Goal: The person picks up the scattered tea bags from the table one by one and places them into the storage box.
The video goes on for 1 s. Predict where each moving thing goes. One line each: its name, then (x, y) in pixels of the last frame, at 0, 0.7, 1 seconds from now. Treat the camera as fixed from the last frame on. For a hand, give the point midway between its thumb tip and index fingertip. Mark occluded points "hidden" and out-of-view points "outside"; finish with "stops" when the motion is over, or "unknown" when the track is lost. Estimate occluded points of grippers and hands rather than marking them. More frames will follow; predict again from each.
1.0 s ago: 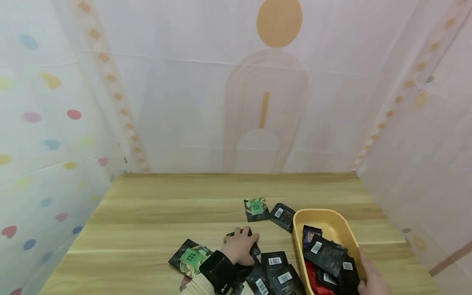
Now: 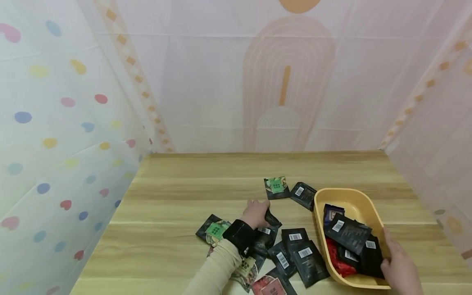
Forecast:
black tea bag: (271, 219) (271, 211) (268, 198)
left hand: (258, 217) (260, 203) (259, 188)

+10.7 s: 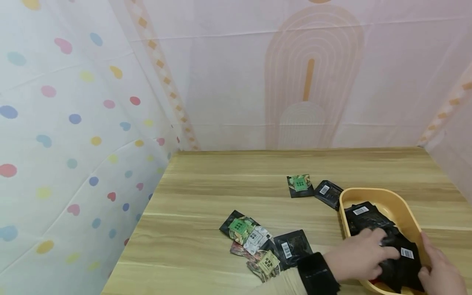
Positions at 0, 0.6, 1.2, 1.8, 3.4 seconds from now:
black tea bag: (391, 254) (395, 266) (386, 263) (386, 263) hidden
black tea bag: (293, 248) (293, 248) (293, 248) (301, 251) (405, 268)
left hand: (375, 261) (392, 266) (309, 253) (294, 252) (397, 272)

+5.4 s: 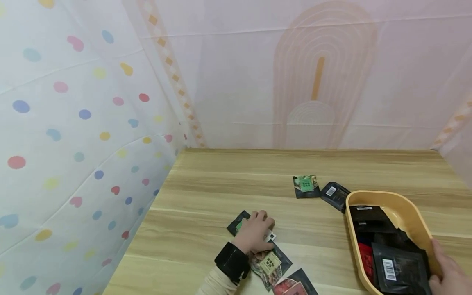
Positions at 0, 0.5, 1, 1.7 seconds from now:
green-label tea bag: (241, 225) (249, 226) (252, 223) (289, 207)

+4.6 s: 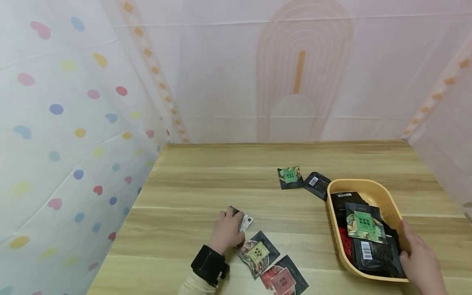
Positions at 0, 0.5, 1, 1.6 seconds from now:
white-label tea bag: (243, 221) (242, 219) (240, 218) (253, 201)
left hand: (232, 221) (233, 221) (227, 219) (240, 206)

